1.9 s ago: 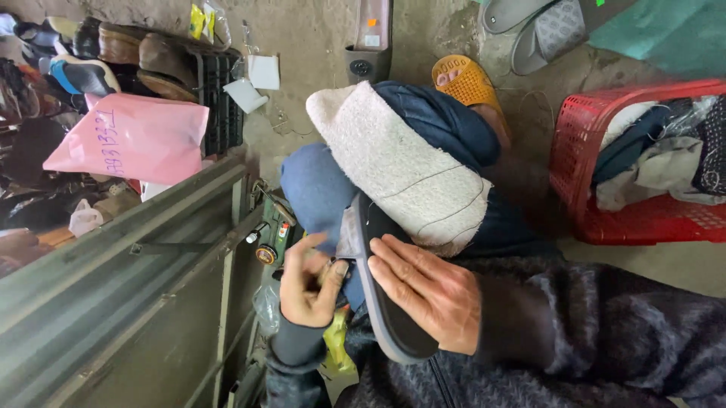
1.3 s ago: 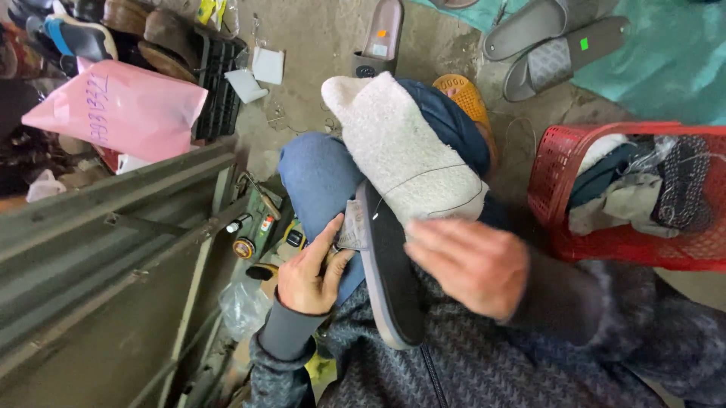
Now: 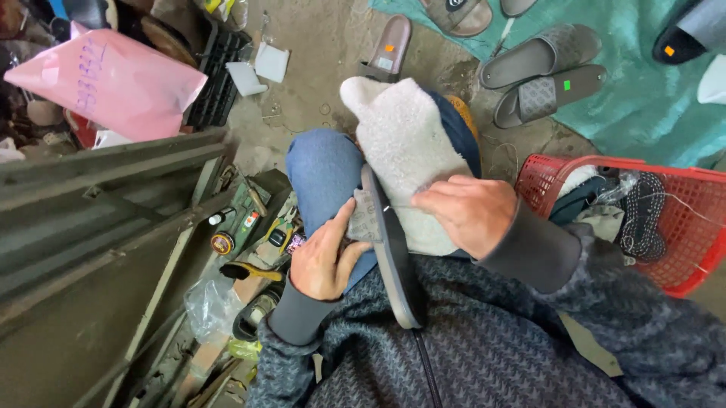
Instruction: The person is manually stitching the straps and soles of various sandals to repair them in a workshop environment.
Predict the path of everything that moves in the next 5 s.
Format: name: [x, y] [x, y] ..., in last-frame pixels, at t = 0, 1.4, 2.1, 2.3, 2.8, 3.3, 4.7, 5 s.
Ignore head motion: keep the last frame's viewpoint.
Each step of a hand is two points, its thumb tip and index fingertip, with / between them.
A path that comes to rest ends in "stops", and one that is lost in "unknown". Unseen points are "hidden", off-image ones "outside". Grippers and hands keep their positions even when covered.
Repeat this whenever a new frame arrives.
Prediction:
gray slide sandal with patterned strap: [386, 244] [356, 239] [373, 235] [375, 235] [377, 234] [378, 228] [379, 222] [384, 220]
stitching awl: hidden [310, 277] [330, 268] [329, 272] [321, 275] [305, 267] [345, 253] [329, 254]
dark stitching thread: [406, 205] [346, 235] [372, 238] [370, 242] [367, 240] [402, 242] [420, 193] [422, 194]
left hand: [366, 244]/[353, 204] [326, 269]/[319, 277] [350, 258]/[353, 251] [350, 264]/[358, 262] [340, 265]/[344, 270] [323, 241]/[319, 239] [350, 239]/[353, 226] [341, 233]/[348, 226]
right hand: [428, 204]/[416, 204] [412, 289]/[398, 294] [414, 266]/[371, 267] [415, 264]/[372, 266] [414, 267]/[373, 267] [409, 272]/[376, 244] [396, 279]/[393, 202] [397, 272]/[395, 199]

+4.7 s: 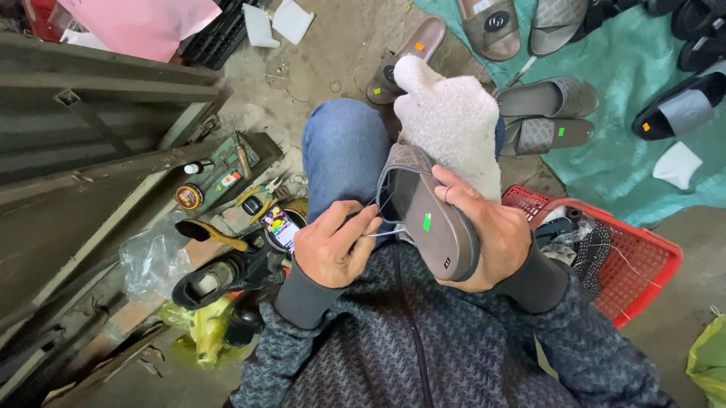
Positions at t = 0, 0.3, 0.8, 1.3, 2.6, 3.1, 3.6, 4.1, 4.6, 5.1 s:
gray slide sandal with patterned strap: [427, 212] [429, 212] [435, 210] [430, 214] [449, 216] [470, 208] [471, 209] [474, 209] stops
stitching awl: [365, 236] [351, 233] [339, 222] [371, 228] [342, 223] [432, 218] [445, 187] [450, 186] [454, 184] [445, 186]
left hand: [374, 223]/[378, 211] [369, 214]/[377, 209] [360, 208]/[366, 186] [393, 215]/[402, 215] [336, 249]/[342, 213] [401, 252]/[424, 216] [425, 233]/[443, 195] [427, 232]/[448, 195] [433, 230]/[451, 195] [425, 218]/[444, 197]
right hand: [428, 272]/[440, 195] [426, 265]/[442, 193] [433, 268]/[449, 193] [433, 258]/[439, 200] [428, 256]/[477, 190] [473, 249]/[521, 186] [475, 255]/[521, 191] [481, 253]/[525, 189] [487, 252]/[531, 191] [477, 234]/[513, 183]

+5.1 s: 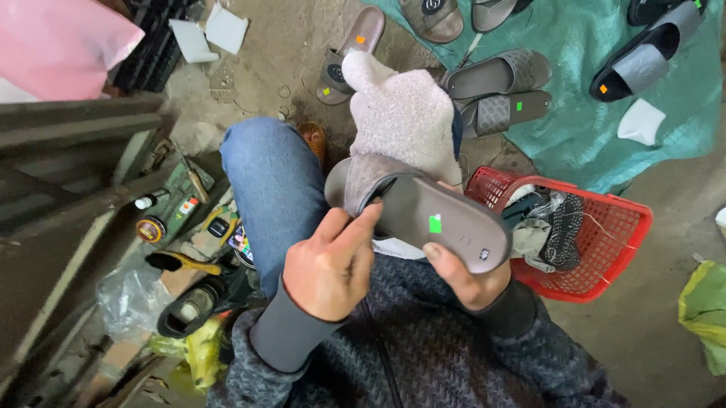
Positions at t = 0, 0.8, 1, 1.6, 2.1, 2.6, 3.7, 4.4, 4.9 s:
gray slide sandal with patterned strap: [417, 211] [347, 248] [350, 247] [347, 258] [347, 258] [347, 258] [351, 249] [339, 249] [339, 249]
stitching awl: [377, 201] hidden hidden [299, 231] [293, 242] hidden [287, 226] [258, 259] [262, 260]
dark stitching thread: hidden [385, 209] [385, 209] [385, 209] [389, 217] [352, 209] hidden [303, 209] [310, 208]
left hand: [360, 237]/[378, 212] [302, 229]/[322, 209] [309, 216]/[335, 206] [309, 239]/[296, 223] [306, 247]/[307, 236] [309, 238]/[306, 224] [320, 225]/[280, 239] [285, 249]/[260, 274] [280, 248]/[280, 270]
right hand: [419, 244]/[447, 186] [380, 242]/[381, 214] [384, 240]/[389, 213] [436, 192]/[451, 180] [404, 265]/[389, 271] [365, 234]/[353, 209] [367, 211]/[343, 187] [401, 224]/[378, 231] [377, 243]/[371, 213]

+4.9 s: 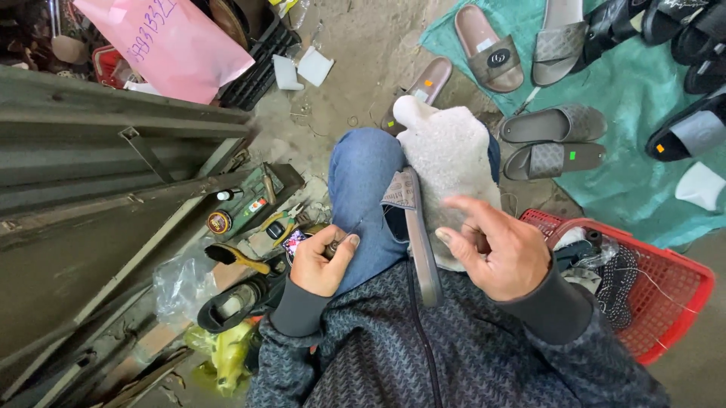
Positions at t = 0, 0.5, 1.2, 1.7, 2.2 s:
stitching awl: [334, 244] [373, 223] [376, 216] [371, 222] [371, 235]
left hand: [351, 236]/[347, 255] [373, 219]/[377, 210] [385, 216]/[372, 219] [385, 220]/[377, 217] [389, 232]/[388, 229]
right hand: [448, 231]/[446, 204] [444, 224]/[449, 192] [446, 268]/[424, 241] [418, 293]/[447, 211] [452, 300]/[461, 210]

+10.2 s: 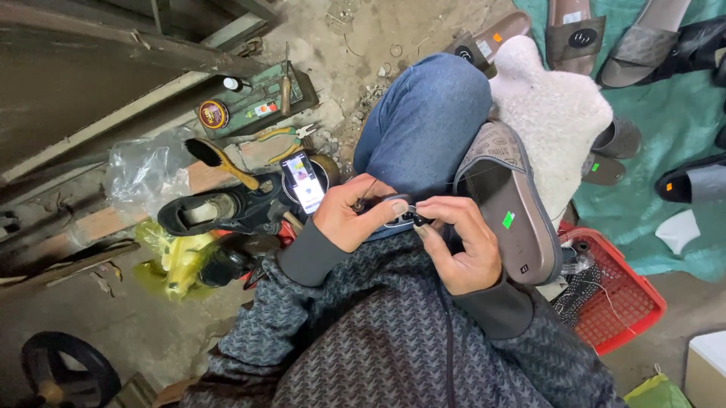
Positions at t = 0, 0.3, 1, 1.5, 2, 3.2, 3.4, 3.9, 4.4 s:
stitching awl: [361, 202] [364, 206] [367, 210] [362, 215] hidden [506, 313] [497, 366] [507, 321] [488, 329]
black earbud charging case: [397, 211] [397, 212] [395, 215] [406, 216] [527, 326] [543, 328] [516, 371] [516, 384] [511, 365]
left hand: [401, 203]/[398, 197] [403, 203]/[398, 201] [404, 203]/[401, 202] [405, 217]/[409, 198] [435, 261]/[434, 251] [496, 325]/[518, 297] [497, 365]/[494, 362] [507, 324]/[507, 322] [475, 335]/[490, 314]
right hand: [424, 222]/[421, 209] [418, 222]/[415, 210] [422, 225]/[418, 218] [422, 232]/[429, 191] [505, 327]/[514, 299] [530, 325]/[548, 302] [504, 375]/[510, 351] [507, 378]/[515, 352] [499, 358]/[517, 347]

